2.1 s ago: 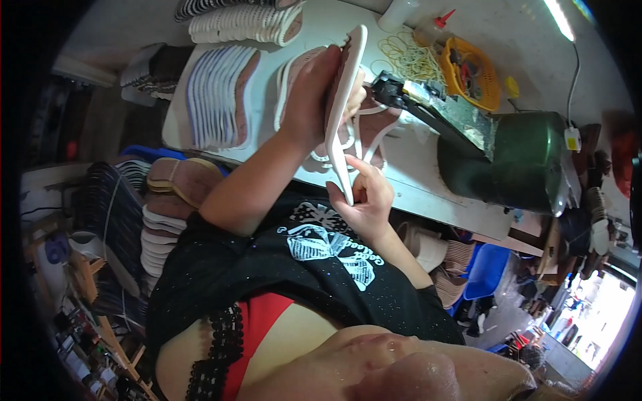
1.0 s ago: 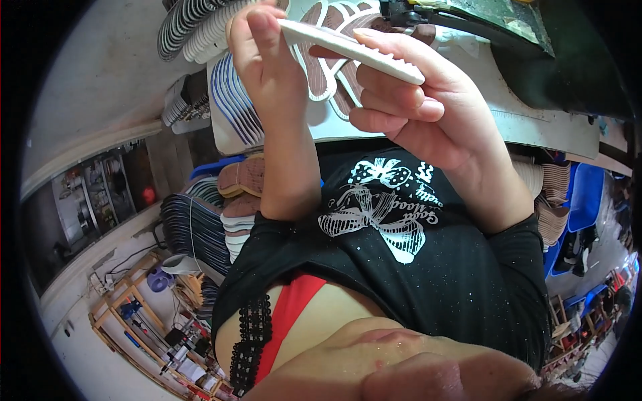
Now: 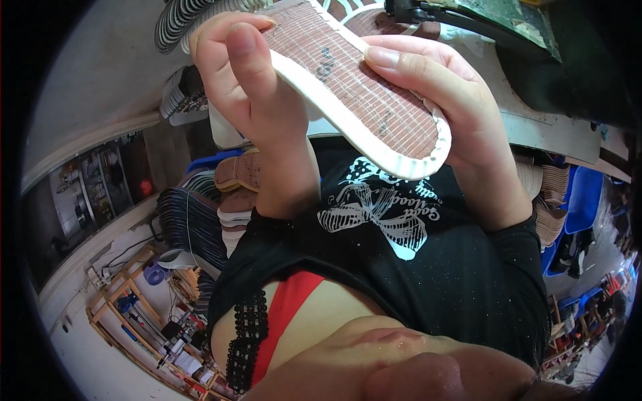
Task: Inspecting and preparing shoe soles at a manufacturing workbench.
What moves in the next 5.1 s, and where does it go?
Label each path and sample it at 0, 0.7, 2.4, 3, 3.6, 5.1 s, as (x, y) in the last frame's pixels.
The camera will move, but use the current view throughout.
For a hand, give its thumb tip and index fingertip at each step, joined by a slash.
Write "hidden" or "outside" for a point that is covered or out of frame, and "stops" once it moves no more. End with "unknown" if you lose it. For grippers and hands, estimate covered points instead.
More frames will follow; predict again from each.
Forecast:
white-edged brown insole: (346, 85) (305, 58) stops
white-edged brown insole: hidden hidden (443, 75) (404, 38) (415, 36) outside
left hand: (232, 33)/(261, 28) (278, 83)/(262, 86) (415, 8)/outside (422, 12)/outside outside outside
right hand: (386, 55)/(338, 54) (334, 119)/(333, 90) (472, 46)/(430, 18) (421, 42)/(420, 47) (430, 25)/(431, 35) outside/(418, 7)

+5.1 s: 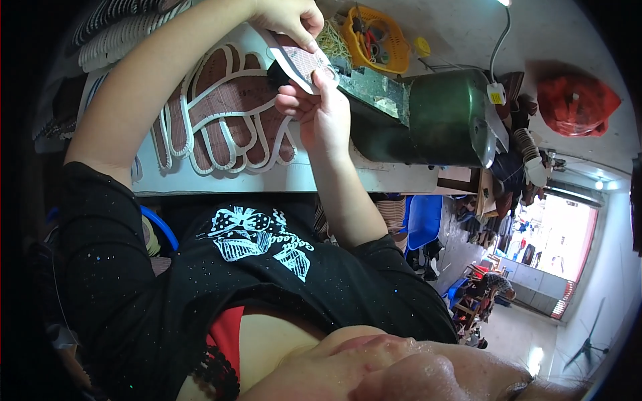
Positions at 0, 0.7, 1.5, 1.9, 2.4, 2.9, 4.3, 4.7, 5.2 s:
white-edged brown insole: (291, 54) (257, 86) (337, 127) (318, 94) (316, 73) (304, 50) (284, 112) (310, 123) (320, 106)
left hand: (314, 53)/(298, 45) (293, 67)/(271, 67) (316, 75)/(290, 93) (314, 46)/(272, 54) (309, 53)/(293, 50) (300, 37)/(264, 29) (296, 77)/(270, 88) (307, 78)/(278, 98) (303, 76)/(274, 82)
right hand: (326, 73)/(300, 77) (334, 69)/(302, 73) (324, 118)/(309, 121) (313, 107)/(299, 101) (291, 107)/(273, 111) (305, 82)/(282, 81) (328, 72)/(307, 68) (308, 97)/(294, 104) (314, 99)/(294, 109)

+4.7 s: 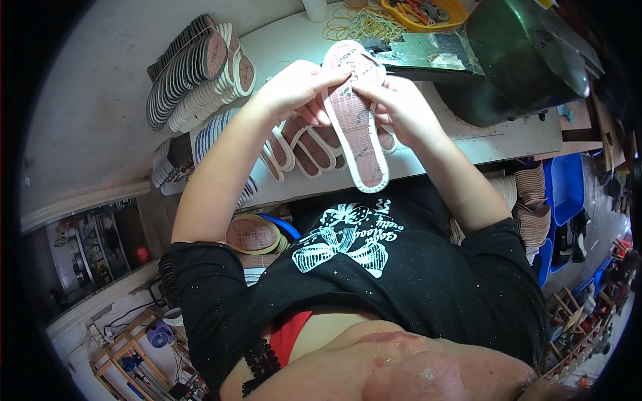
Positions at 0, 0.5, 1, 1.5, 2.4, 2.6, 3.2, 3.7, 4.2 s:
white-edged brown insole: (354, 112) (359, 92) (337, 81) (277, 110) stops
white-edged brown insole: hidden hidden hidden hidden (320, 112) (351, 132) (347, 142) (333, 121) (342, 106)
left hand: (350, 73)/(340, 98) (348, 71)/(327, 88) (327, 46)/(313, 67) (210, 141)/(196, 154) (296, 86)/(298, 64) (327, 86)/(337, 67) (336, 102)/(344, 79) (344, 97)/(326, 68) (327, 73)/(312, 66)
right hand: (360, 87)/(356, 98) (370, 87)/(360, 102) (382, 103)/(371, 115) (327, 185)/(348, 168) (341, 134)/(330, 101) (383, 110)/(348, 88) (355, 135)/(343, 125) (343, 128)/(359, 134) (349, 97)/(356, 110)

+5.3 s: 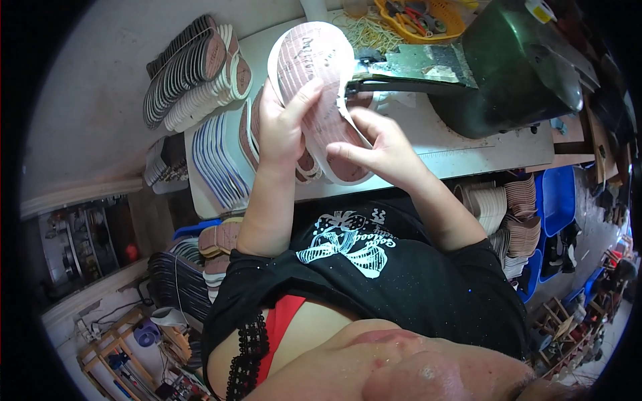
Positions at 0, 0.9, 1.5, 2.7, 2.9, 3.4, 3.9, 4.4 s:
white-edged brown insole: (323, 105) (353, 152) (343, 117) (364, 91) (368, 80) (360, 65) (335, 72) (311, 85)
left hand: (314, 82)/(305, 59) (333, 113)/(349, 89) (360, 124)/(331, 81) (337, 50)/(327, 52) (346, 43)/(330, 44) (331, 25)/(313, 29) (348, 60)/(330, 58) (341, 66)/(320, 67)
right hand: (335, 146)/(337, 134) (378, 132)/(350, 110) (352, 137)/(352, 124) (366, 77)/(360, 89) (381, 78)/(373, 86) (367, 93)/(355, 103) (361, 72)/(348, 80) (365, 65)/(348, 78)

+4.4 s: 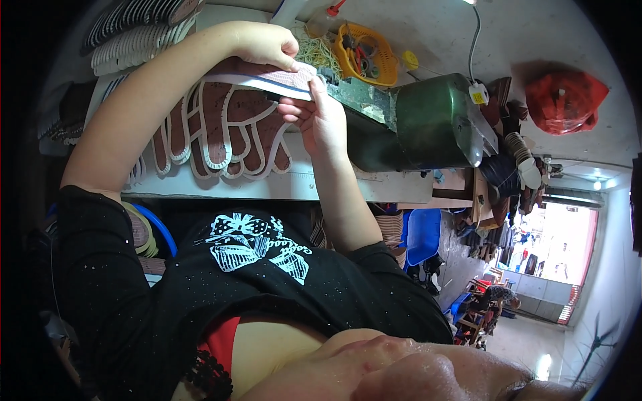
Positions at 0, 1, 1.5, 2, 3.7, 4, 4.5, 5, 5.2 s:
white-edged brown insole: (259, 77) (267, 139) (305, 133) (301, 103) (281, 71) (278, 66) (250, 83) (274, 125) (285, 123)
left hand: (296, 72)/(275, 65) (303, 89)/(285, 104) (312, 80)/(291, 100) (306, 54)/(277, 59) (296, 70)/(292, 65) (294, 69)/(285, 63) (294, 78)/(274, 71) (307, 82)/(281, 96) (306, 86)/(278, 102)
right hand: (319, 81)/(294, 86) (322, 85)/(304, 89) (318, 106)/(306, 108) (313, 115)/(304, 100) (318, 85)/(296, 83) (310, 88)/(294, 83) (317, 87)/(299, 84) (304, 98)/(296, 101) (300, 108)/(294, 114)

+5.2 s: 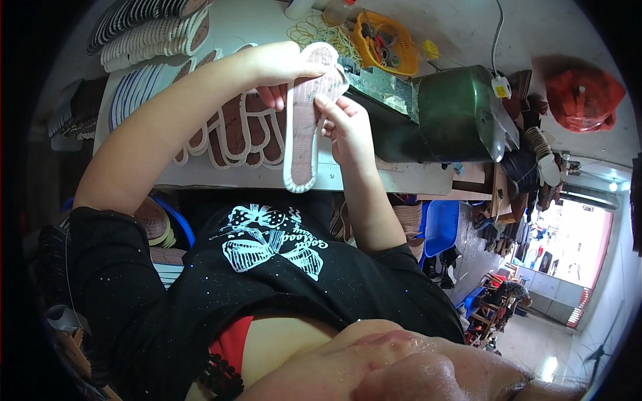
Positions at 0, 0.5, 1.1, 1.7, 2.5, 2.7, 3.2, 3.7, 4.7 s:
white-edged brown insole: (308, 113) (325, 93) (239, 95) (235, 82) stops
white-edged brown insole: hidden hidden hidden (132, 119) (310, 135) (293, 124) (297, 110) (318, 93) (312, 56)
left hand: (329, 76)/(300, 91) (329, 63)/(302, 72) (132, 80)/(115, 111) (141, 117)/(135, 89) (336, 86)/(342, 73) (324, 85)/(319, 65) (325, 83)/(307, 59) (311, 54)/(293, 50) (321, 53)/(318, 37)
right hand: (322, 98)/(317, 104) (336, 127)/(324, 133) (253, 133)/(258, 120) (286, 163)/(278, 141) (337, 112)/(323, 88) (323, 109)/(316, 104) (314, 113)/(307, 119) (336, 83)/(327, 87) (340, 71)/(320, 72)

